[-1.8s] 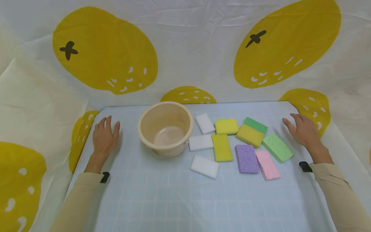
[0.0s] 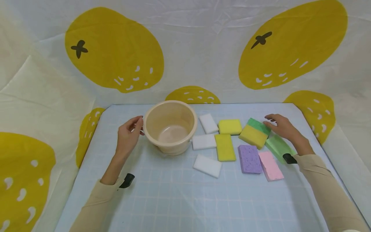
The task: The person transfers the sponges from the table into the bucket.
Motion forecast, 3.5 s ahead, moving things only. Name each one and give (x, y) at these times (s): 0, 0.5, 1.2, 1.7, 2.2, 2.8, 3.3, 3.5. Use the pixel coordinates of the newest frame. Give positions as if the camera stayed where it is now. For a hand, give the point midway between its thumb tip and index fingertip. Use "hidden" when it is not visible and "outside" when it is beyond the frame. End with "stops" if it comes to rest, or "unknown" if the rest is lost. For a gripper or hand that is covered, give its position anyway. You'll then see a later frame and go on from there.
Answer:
dark green sponge: (259, 126) (258, 125) (260, 126) (262, 121) (253, 115) (242, 107) (233, 100) (229, 98)
right hand: (266, 121) (261, 126) (264, 125) (266, 119) (259, 114) (249, 106) (240, 98) (235, 95)

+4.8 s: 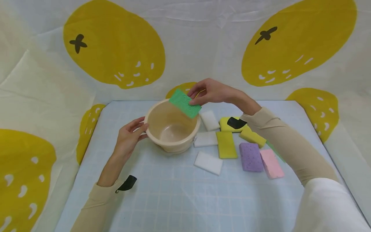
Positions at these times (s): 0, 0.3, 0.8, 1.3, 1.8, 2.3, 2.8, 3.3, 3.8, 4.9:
dark green sponge: (185, 104) (179, 110) (169, 123) (167, 132) (171, 137) (172, 139) stops
right hand: (190, 100) (183, 106) (172, 119) (168, 128) (170, 137) (176, 140) (172, 128) (175, 116) (183, 108) (207, 102)

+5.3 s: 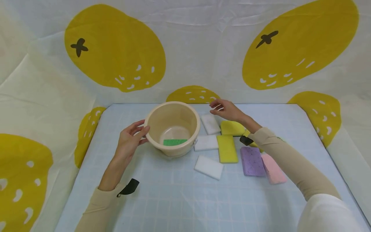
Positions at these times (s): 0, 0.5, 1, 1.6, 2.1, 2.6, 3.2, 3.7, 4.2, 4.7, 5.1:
white sponge: (210, 124) (210, 124) (210, 123) (210, 126) (212, 123) (215, 117) (213, 108) (201, 103) (185, 108) (174, 117) (167, 124)
right hand: (211, 109) (211, 114) (210, 118) (212, 116) (216, 113) (220, 108) (219, 97) (206, 91) (189, 96) (176, 105) (168, 113)

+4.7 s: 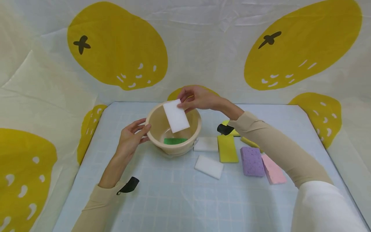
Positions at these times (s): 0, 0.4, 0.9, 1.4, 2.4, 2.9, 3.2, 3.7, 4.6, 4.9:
white sponge: (176, 116) (169, 123) (166, 131) (169, 136) stops
right hand: (178, 104) (169, 112) (165, 121) (165, 128) (168, 120) (168, 116) (172, 114) (181, 108) (201, 109) (204, 117)

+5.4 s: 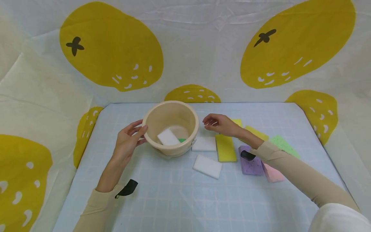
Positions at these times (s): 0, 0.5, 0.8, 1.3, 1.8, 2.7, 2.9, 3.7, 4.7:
white sponge: (204, 144) (204, 144) (204, 144) (204, 146) (209, 146) (220, 133) (222, 128) (214, 109) (182, 112)
right hand: (204, 126) (203, 137) (202, 141) (202, 141) (209, 141) (224, 129) (226, 125) (219, 105) (186, 108)

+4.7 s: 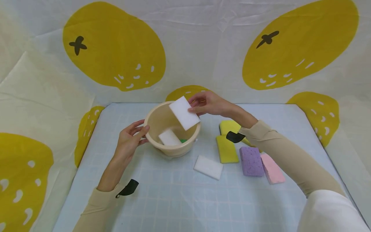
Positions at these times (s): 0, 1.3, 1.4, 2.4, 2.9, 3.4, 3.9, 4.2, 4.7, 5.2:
white sponge: (185, 113) (178, 133) stops
right hand: (188, 108) (176, 126) (178, 125) (182, 115) (196, 114) (206, 122) (209, 135) (208, 143) (206, 157) (205, 165)

